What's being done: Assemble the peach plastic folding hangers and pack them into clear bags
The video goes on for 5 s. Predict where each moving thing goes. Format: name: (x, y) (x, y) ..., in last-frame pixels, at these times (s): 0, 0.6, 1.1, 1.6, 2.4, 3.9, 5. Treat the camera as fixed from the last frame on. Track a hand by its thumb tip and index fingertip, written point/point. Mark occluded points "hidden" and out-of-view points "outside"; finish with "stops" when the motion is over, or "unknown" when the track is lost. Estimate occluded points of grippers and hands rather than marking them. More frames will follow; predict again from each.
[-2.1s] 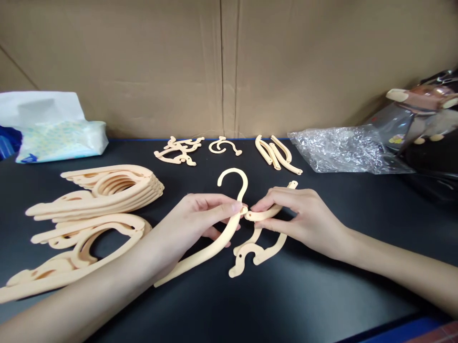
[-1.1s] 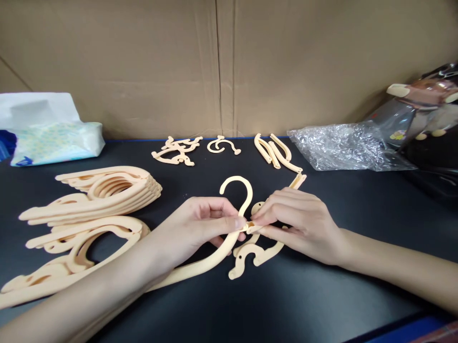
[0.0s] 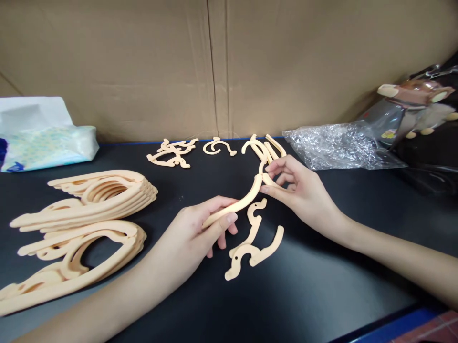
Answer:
peach folding hanger with hook: (256, 186) (253, 199) (249, 187) (255, 195) (256, 193) (247, 206) (247, 209)
peach notched hanger end piece: (254, 222) (254, 222) (254, 223) (248, 222) (244, 231) (187, 223) (191, 226)
left hand: (239, 214)/(244, 211) (241, 219)/(246, 216) (232, 209)/(230, 208) (231, 215)/(234, 215) (239, 229)/(240, 228) (202, 222)/(178, 243) (206, 229)/(181, 246)
right hand: (261, 187)/(268, 175) (268, 204)/(254, 198) (269, 208)/(266, 208) (270, 210)/(277, 212) (254, 209)/(264, 231) (245, 216)/(241, 216) (246, 217)/(241, 219)

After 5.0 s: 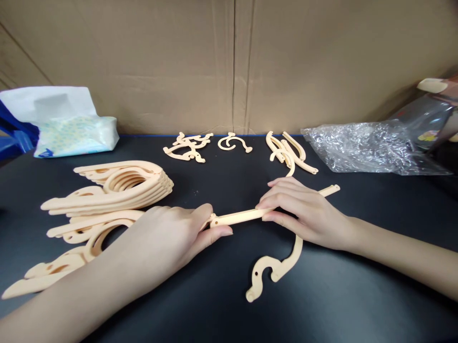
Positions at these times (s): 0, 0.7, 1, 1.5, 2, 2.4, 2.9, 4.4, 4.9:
peach folding hanger with hook: (266, 208) (267, 209) (272, 205) (278, 213) (273, 216) (273, 214) (267, 205) (231, 223) (229, 219)
peach notched hanger end piece: (208, 221) (206, 224) (205, 226) (204, 175) (245, 198) (256, 214) hidden hidden hidden
left hand: (223, 226)/(197, 240) (225, 228)/(190, 244) (219, 222)/(209, 226) (212, 223)/(228, 228) (234, 242)/(241, 213) (234, 240)/(246, 226) (214, 224)/(232, 219) (232, 231)/(238, 202) (205, 217)/(229, 215)
right hand: (265, 217)/(260, 218) (265, 217)/(262, 218) (262, 215)/(265, 214) (263, 229)/(273, 223) (263, 228)/(271, 220) (259, 231)/(270, 221) (257, 220)/(273, 201) (266, 231)/(248, 213) (304, 288)/(274, 243)

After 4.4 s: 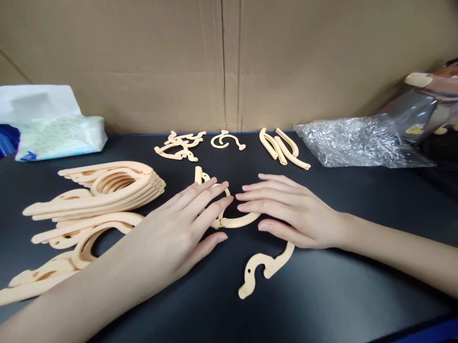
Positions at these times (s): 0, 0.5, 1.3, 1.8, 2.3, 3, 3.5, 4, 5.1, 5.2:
peach folding hanger with hook: (223, 221) (222, 217) (224, 229) (207, 215) (208, 197) (206, 200) (204, 202) (206, 206) (205, 201) (205, 201)
peach notched hanger end piece: (269, 266) (269, 266) (312, 208) (305, 206) (305, 202) (302, 213) (300, 218) (301, 220) (299, 210) (299, 214)
left hand: (225, 229)/(231, 200) (196, 216)/(222, 214) (212, 224)/(218, 219) (274, 235)/(270, 235) (261, 217)/(268, 223) (256, 222)/(265, 227) (246, 228)/(262, 238) (253, 230)/(269, 238) (250, 220)/(270, 221) (251, 220)/(269, 222)
right hand: (258, 228)/(240, 211) (295, 282)/(266, 239) (302, 213)/(314, 217) (292, 225)/(301, 211) (291, 218)/(281, 201) (297, 237)/(289, 221) (293, 245)/(289, 228) (289, 249)/(288, 230) (285, 228)/(279, 213) (286, 231)/(281, 217)

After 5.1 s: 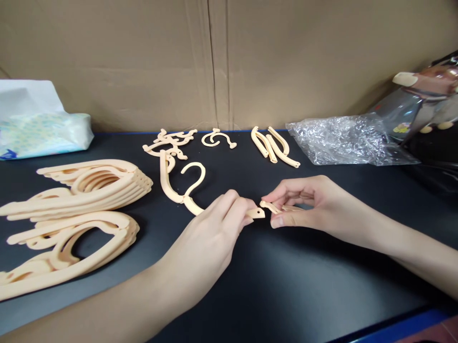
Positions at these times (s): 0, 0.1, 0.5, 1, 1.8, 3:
peach folding hanger with hook: (190, 200) (189, 201) (192, 202) (195, 210) (236, 213) (239, 237)
peach notched hanger end piece: (283, 208) (282, 212) (285, 220) (282, 215) (280, 216) hidden
left hand: (236, 219)/(255, 219) (236, 218)/(254, 221) (243, 227)/(258, 225) (256, 228)/(262, 228) (248, 226)/(260, 214) (231, 248)/(254, 206)
right hand: (267, 226)/(264, 212) (268, 229)/(265, 215) (266, 239)/(272, 234) (275, 223)/(268, 224) (280, 226)/(257, 222) (274, 232)/(253, 211)

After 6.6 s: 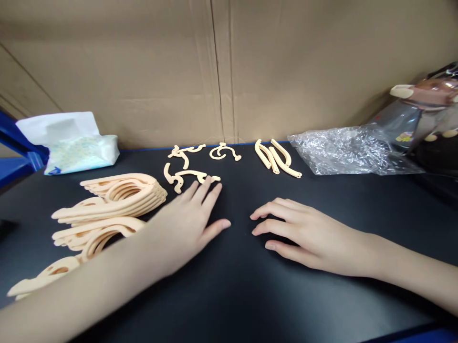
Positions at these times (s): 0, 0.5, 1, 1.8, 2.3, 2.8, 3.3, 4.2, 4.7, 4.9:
peach notched hanger end piece: (197, 175) (197, 178) (210, 185) (220, 190) (220, 192) (220, 194) (219, 213) (218, 219) (226, 233) (222, 267)
peach notched hanger end piece: (170, 176) (170, 176) (167, 177) (202, 188) (203, 192) (202, 195) (197, 205) (198, 207) (216, 263) (205, 286)
peach hanger hook: (229, 151) (229, 151) (229, 151) (235, 169) (233, 168) (240, 177) (245, 238) stops
peach hanger hook: (216, 152) (216, 152) (216, 152) (232, 165) (227, 164) (220, 168) (223, 161) (229, 153) stops
peach hanger arm: (262, 154) (262, 154) (262, 154) (262, 154) (262, 154) (262, 154) (262, 154) (256, 161) (247, 203) (245, 202)
peach hanger arm: (270, 158) (270, 158) (270, 158) (270, 158) (270, 158) (270, 158) (270, 158) (263, 163) (247, 194) (247, 189)
peach hanger arm: (283, 167) (283, 167) (283, 167) (283, 167) (283, 167) (283, 167) (283, 167) (271, 163) (270, 167) (270, 167)
left hand: (226, 219)/(218, 185) (236, 243)/(233, 207) (207, 212)/(189, 184) (237, 244)/(231, 204) (234, 245)/(236, 210) (234, 244)/(238, 212) (234, 243)/(241, 215) (238, 247)/(233, 210) (246, 264)/(244, 214) (242, 256)/(239, 208)
right hand: (269, 243)/(257, 238) (255, 212)/(242, 204) (223, 195)/(217, 190) (225, 186)/(233, 195) (236, 183)/(228, 173) (233, 179)/(235, 176) (231, 183)/(227, 166) (255, 186)/(253, 172) (264, 201)/(252, 197) (264, 201)/(252, 193)

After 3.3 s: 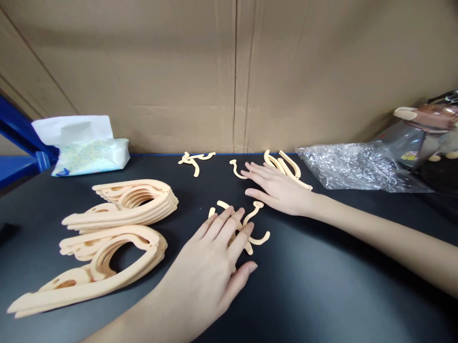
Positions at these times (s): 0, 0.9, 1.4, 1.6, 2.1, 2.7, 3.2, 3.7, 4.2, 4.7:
peach notched hanger end piece: (236, 224) (235, 231) (248, 247) (245, 284) stops
peach notched hanger end piece: (213, 214) (214, 217) (236, 279) (226, 305) stops
peach hanger hook: (250, 226) (250, 226) (250, 226) (250, 226) (250, 226) (250, 226) (250, 226) (250, 226) (261, 265) (264, 235)
peach hanger hook: (236, 171) (243, 163) stops
peach hanger arm: (270, 161) (267, 172) (261, 214) (259, 214) (254, 220) (252, 221) (252, 222) (251, 221) (247, 224) (245, 217)
peach hanger arm: (278, 165) (275, 174) (260, 205) (260, 199) (274, 191) stops
peach hanger arm: (293, 177) (285, 175) (287, 179) (287, 179) (292, 184) (279, 156) (282, 164) stops
left hand: (252, 257)/(256, 227) (255, 262)/(248, 222) (267, 281)/(262, 227) (261, 272)/(255, 219) (256, 261)/(246, 229) (256, 262)/(246, 226) (255, 264)/(247, 227) (216, 236)/(240, 220) (211, 232)/(242, 211) (211, 228)/(235, 208)
right hand: (245, 193)/(240, 175) (270, 198)/(265, 182) (282, 214)/(268, 209) (281, 214)/(267, 205) (303, 193)/(308, 197) (289, 165)/(284, 169) (291, 159)/(295, 173) (275, 219)/(264, 211) (273, 240)/(263, 235) (282, 230)/(288, 237)

